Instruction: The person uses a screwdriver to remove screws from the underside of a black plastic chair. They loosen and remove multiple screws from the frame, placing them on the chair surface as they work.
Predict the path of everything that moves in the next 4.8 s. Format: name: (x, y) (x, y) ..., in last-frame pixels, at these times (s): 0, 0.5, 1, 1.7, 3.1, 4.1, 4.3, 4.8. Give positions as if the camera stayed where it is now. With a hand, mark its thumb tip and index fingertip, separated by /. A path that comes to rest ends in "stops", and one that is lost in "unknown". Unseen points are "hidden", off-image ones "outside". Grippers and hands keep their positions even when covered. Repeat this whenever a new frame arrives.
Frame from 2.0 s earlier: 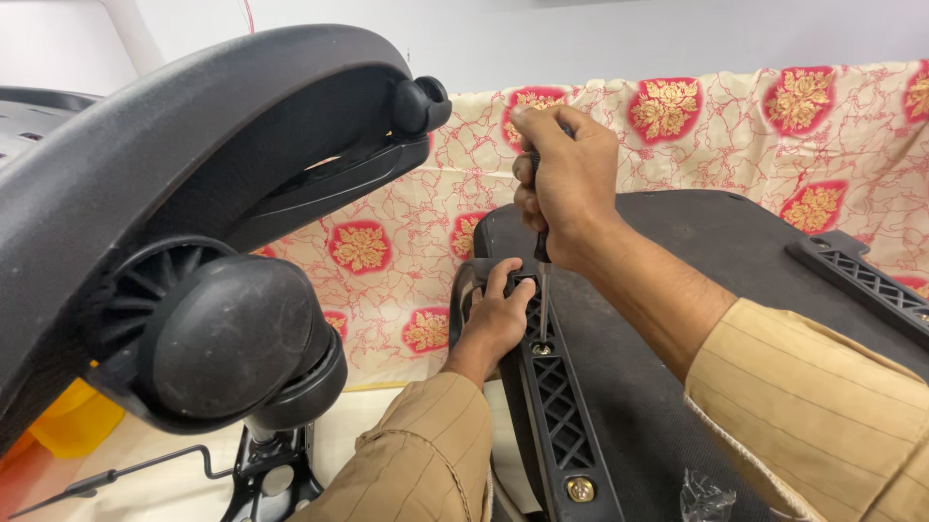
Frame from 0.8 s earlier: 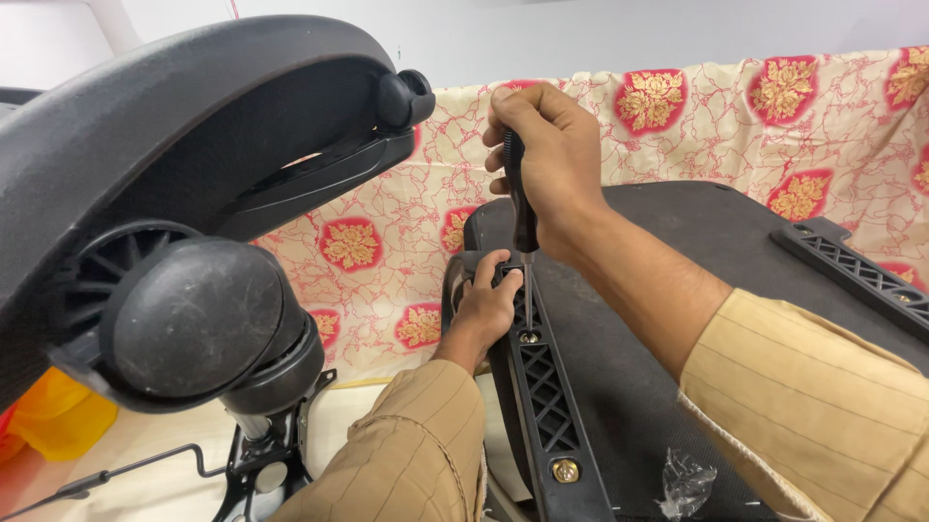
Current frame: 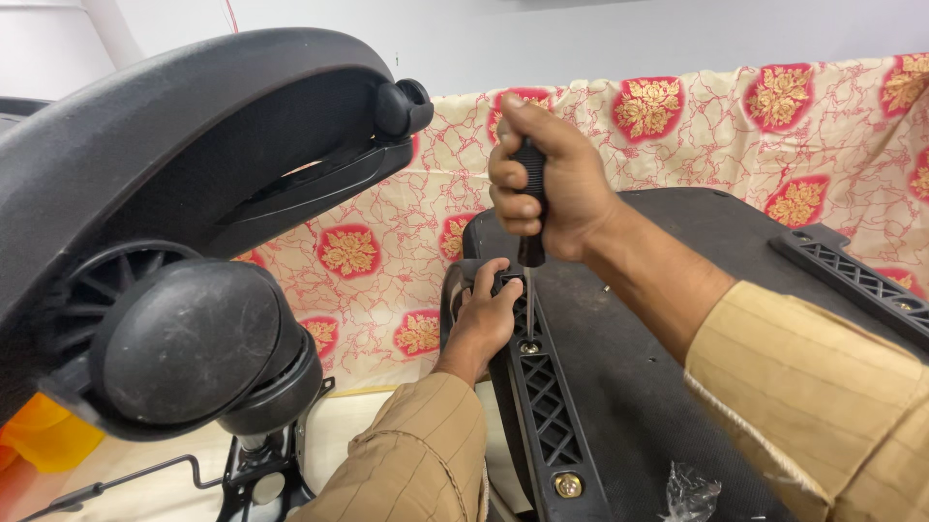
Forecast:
right hand: (515, 95)/(516, 145) (536, 84)/(530, 147) (515, 87)/(523, 134) (500, 91)/(496, 132) (564, 92)/(537, 121) (564, 85)/(535, 122) (498, 103)/(504, 150) (523, 108)/(512, 141)

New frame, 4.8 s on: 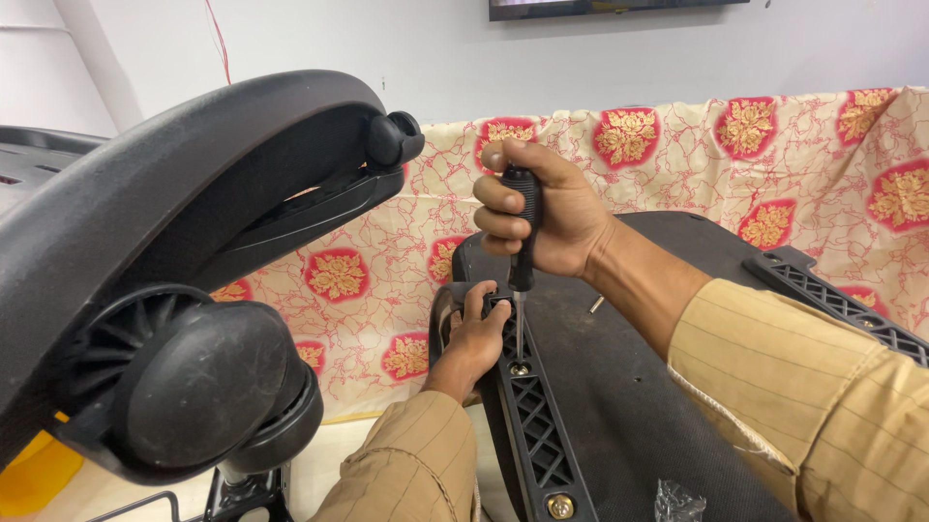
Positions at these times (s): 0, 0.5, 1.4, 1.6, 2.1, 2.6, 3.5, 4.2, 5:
right hand: (516, 142)/(506, 172) (553, 134)/(526, 162) (497, 132)/(484, 165) (531, 129)/(515, 162) (523, 131)/(527, 173) (514, 134)/(495, 158) (493, 141)/(482, 166) (490, 153)/(502, 192) (503, 136)/(508, 171)

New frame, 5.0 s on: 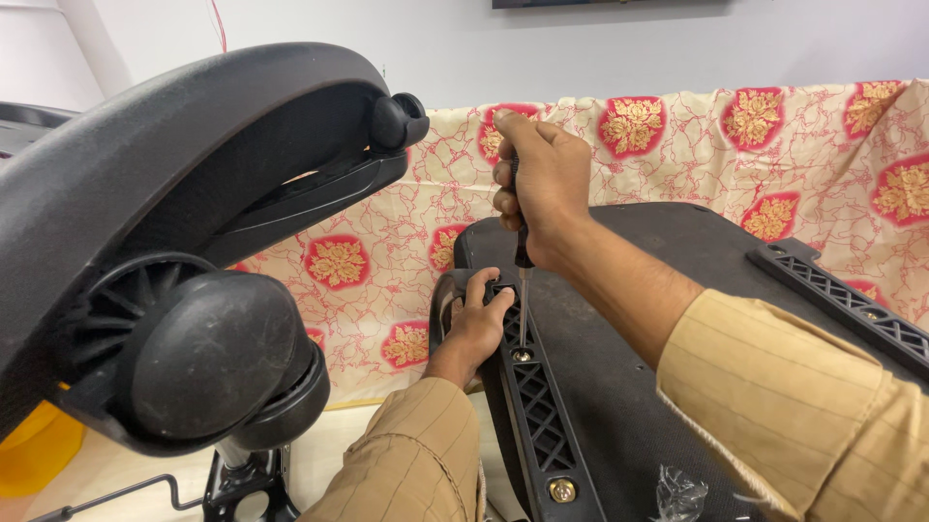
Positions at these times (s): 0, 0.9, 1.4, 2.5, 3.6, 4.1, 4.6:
black-handled screwdriver: (523, 245) (520, 245) (530, 252) (506, 263) (502, 250) stops
right hand: (505, 120)/(510, 155) (535, 110)/(510, 140) (520, 118)/(536, 165) (482, 136)/(480, 176) (465, 126)/(472, 168) (482, 122)/(481, 157) (486, 126)/(474, 155)

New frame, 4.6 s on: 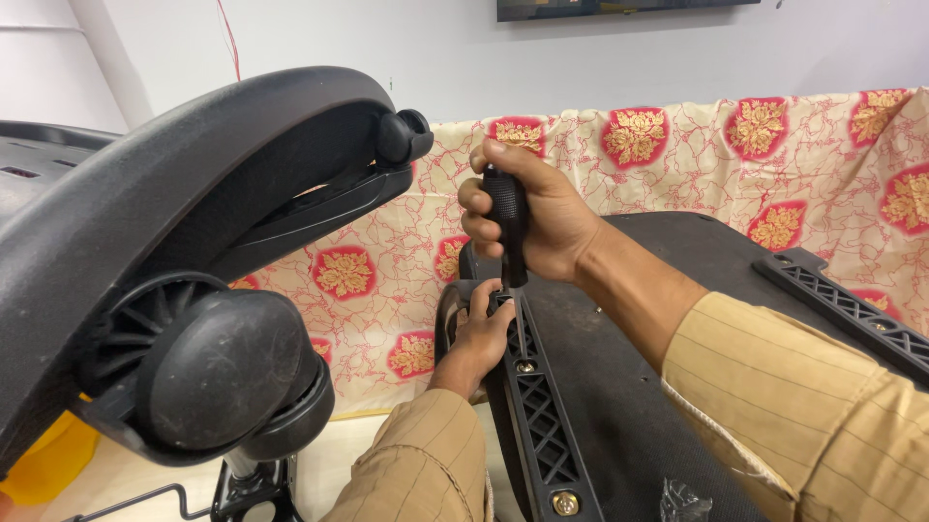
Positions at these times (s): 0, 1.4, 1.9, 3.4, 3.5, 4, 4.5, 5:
right hand: (492, 141)/(480, 169) (526, 121)/(516, 174) (509, 134)/(502, 168) (535, 124)/(523, 165) (497, 137)/(509, 176) (490, 138)/(489, 164) (497, 128)/(498, 176) (475, 130)/(470, 158)

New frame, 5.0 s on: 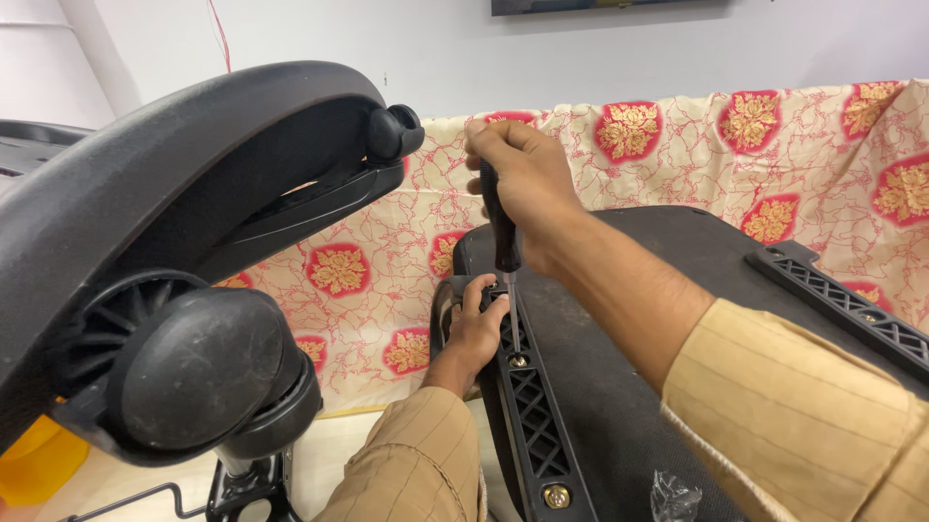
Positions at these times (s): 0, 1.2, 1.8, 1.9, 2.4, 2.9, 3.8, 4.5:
right hand: (472, 124)/(467, 152) (498, 141)/(481, 167) (468, 135)/(470, 168) (476, 138)/(464, 165) (502, 128)/(498, 176) (483, 139)/(481, 164) (512, 135)/(512, 173) (505, 132)/(499, 171)

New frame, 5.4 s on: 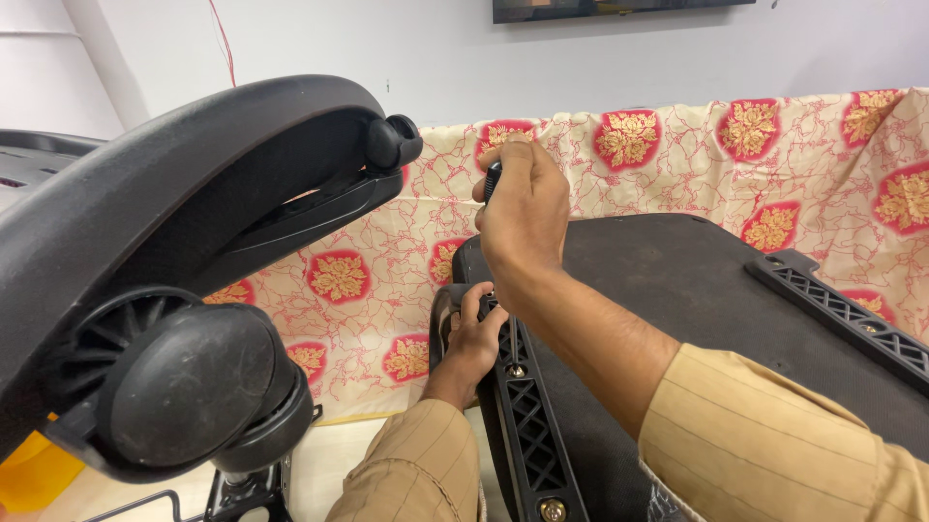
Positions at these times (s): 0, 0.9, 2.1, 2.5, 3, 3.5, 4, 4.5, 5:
black-handled screwdriver: (502, 262) (507, 258) (513, 263) (505, 272) (507, 261) (519, 264) (510, 262) (523, 259) (512, 264)
right hand: (513, 144)/(482, 166) (490, 135)/(469, 166) (515, 130)/(491, 155) (470, 148)/(479, 195) (488, 138)/(478, 165) (501, 136)/(510, 178) (484, 135)/(483, 173) (518, 134)/(514, 167) (493, 144)/(489, 171)

